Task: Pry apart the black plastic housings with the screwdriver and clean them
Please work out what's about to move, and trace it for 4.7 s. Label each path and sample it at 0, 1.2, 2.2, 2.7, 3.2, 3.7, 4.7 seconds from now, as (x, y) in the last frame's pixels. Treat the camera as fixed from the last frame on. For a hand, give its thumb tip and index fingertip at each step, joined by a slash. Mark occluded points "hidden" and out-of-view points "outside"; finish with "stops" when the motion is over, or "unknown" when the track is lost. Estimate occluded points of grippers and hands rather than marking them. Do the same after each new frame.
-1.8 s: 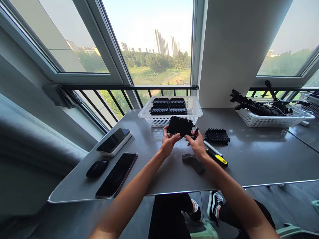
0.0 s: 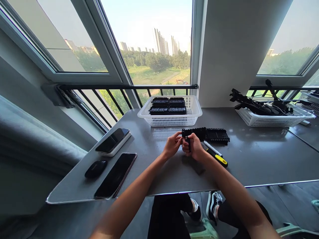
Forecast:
black plastic housing: (194, 133) (190, 132) (183, 129) (183, 133) (183, 131) (188, 131) (188, 130)
small blue-handled tool: (189, 144) (199, 137) (195, 134) (196, 134) (189, 141) stops
left hand: (185, 138)/(186, 135) (182, 135)/(181, 131) (182, 137)/(175, 130) (180, 132)/(180, 131) (181, 135)/(179, 132) (183, 138)/(182, 137) (182, 138)/(182, 135)
right hand: (187, 137)/(188, 143) (200, 130)/(201, 136) (187, 134)/(193, 136) (189, 135)/(193, 136) (187, 133)/(188, 138) stops

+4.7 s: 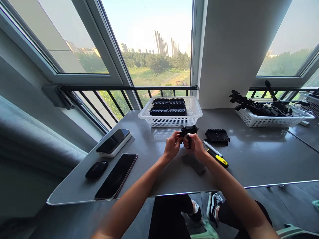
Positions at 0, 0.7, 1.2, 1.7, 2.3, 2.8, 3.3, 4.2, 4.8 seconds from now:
black plastic housing: (188, 131) (181, 135) (187, 128) (184, 126) (193, 131) (191, 129) (186, 128) (185, 130) (174, 127)
small blue-handled tool: (189, 142) (198, 134) (204, 133) (197, 139) (188, 146) (189, 144) (194, 140) (201, 132) (187, 136)
left hand: (183, 138)/(182, 136) (176, 134)/(175, 130) (179, 135)/(178, 129) (180, 135)/(176, 127) (185, 139)/(182, 131) (184, 137)/(180, 130) (180, 135)/(176, 128) (178, 134)/(175, 129) (170, 129)/(166, 128)
right hand: (189, 135)/(189, 141) (189, 134)/(193, 136) (194, 131)/(200, 133) unknown

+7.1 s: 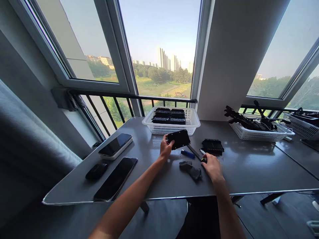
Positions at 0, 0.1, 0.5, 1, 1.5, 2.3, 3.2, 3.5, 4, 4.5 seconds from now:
black plastic housing: (178, 139) (178, 139) (175, 136) (183, 142) (190, 147) (188, 146) stops
flat file with yellow-black handle: (200, 157) (200, 158) (210, 146) (199, 146) (193, 149) (200, 145) (200, 144) (203, 143) (200, 146) (200, 146)
left hand: (175, 140)/(171, 135) (175, 140)/(171, 135) (172, 138)/(167, 134) (179, 142)/(176, 138) (187, 147)/(183, 141) (185, 145)/(181, 140) stops
right hand: (203, 163)/(203, 158) (202, 162)/(202, 160) (212, 151)/(209, 152) (200, 150)/(200, 159) (192, 154)/(196, 159) (201, 150)/(205, 157) (201, 150)/(205, 157) (204, 149)/(207, 157) (201, 150)/(205, 159) (201, 150)/(205, 159)

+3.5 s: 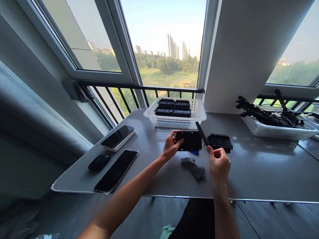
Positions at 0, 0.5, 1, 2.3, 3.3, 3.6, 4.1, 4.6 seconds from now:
black plastic housing: (188, 141) (189, 142) (189, 142) (188, 141) (190, 143) (192, 145) (195, 152) (194, 151)
flat file with yellow-black handle: (206, 143) (203, 145) (203, 145) (206, 144) (203, 146) (216, 145) (219, 147) (217, 149)
left hand: (185, 140)/(181, 134) (186, 140)/(182, 135) (186, 140)/(182, 135) (185, 139)/(181, 134) (187, 141)/(183, 136) (188, 143)/(185, 137) (192, 147)/(191, 140) (191, 141)/(191, 140)
right hand: (208, 147)/(212, 156) (204, 148)/(209, 157) (204, 149)/(209, 158) (208, 148)/(213, 157) (205, 149)/(210, 157) (209, 147)/(215, 148) (208, 148)/(210, 149) (206, 149)/(206, 149)

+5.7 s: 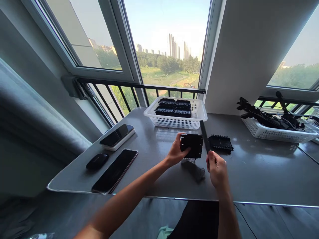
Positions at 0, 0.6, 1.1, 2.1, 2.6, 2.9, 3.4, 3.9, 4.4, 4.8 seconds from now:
flat file with yellow-black handle: (209, 150) (199, 152) (205, 150) (208, 148) (209, 149) (205, 154) (211, 153) (213, 147) (204, 153) (201, 155)
left hand: (192, 150)/(186, 136) (191, 149)/(186, 139) (189, 147)/(184, 137) (189, 145)/(182, 137) (190, 146)/(181, 128) (189, 142)/(179, 132) (190, 143)/(187, 134) (192, 145)/(186, 139) (191, 146)/(185, 138) (193, 148)/(187, 140)

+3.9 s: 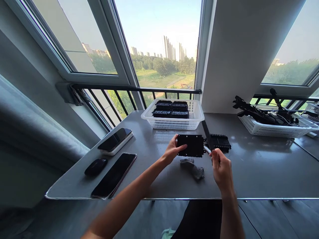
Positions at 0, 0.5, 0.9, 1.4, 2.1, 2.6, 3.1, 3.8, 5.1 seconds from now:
black plastic housing: (190, 145) (190, 146) (192, 149) (192, 149) (190, 147) (189, 146) (190, 146) (192, 149) (193, 156)
flat file with yellow-black handle: (210, 146) (202, 152) (199, 155) (200, 155) (214, 150) (214, 150) (213, 150) (198, 155) (212, 152)
right hand: (212, 152)/(209, 160) (204, 154)/(206, 162) (199, 154)/(206, 162) (201, 153)/(208, 162) (213, 152)/(219, 162) (213, 151)/(219, 161) (213, 152)/(218, 162) (199, 154)/(206, 163) (201, 152)/(205, 154)

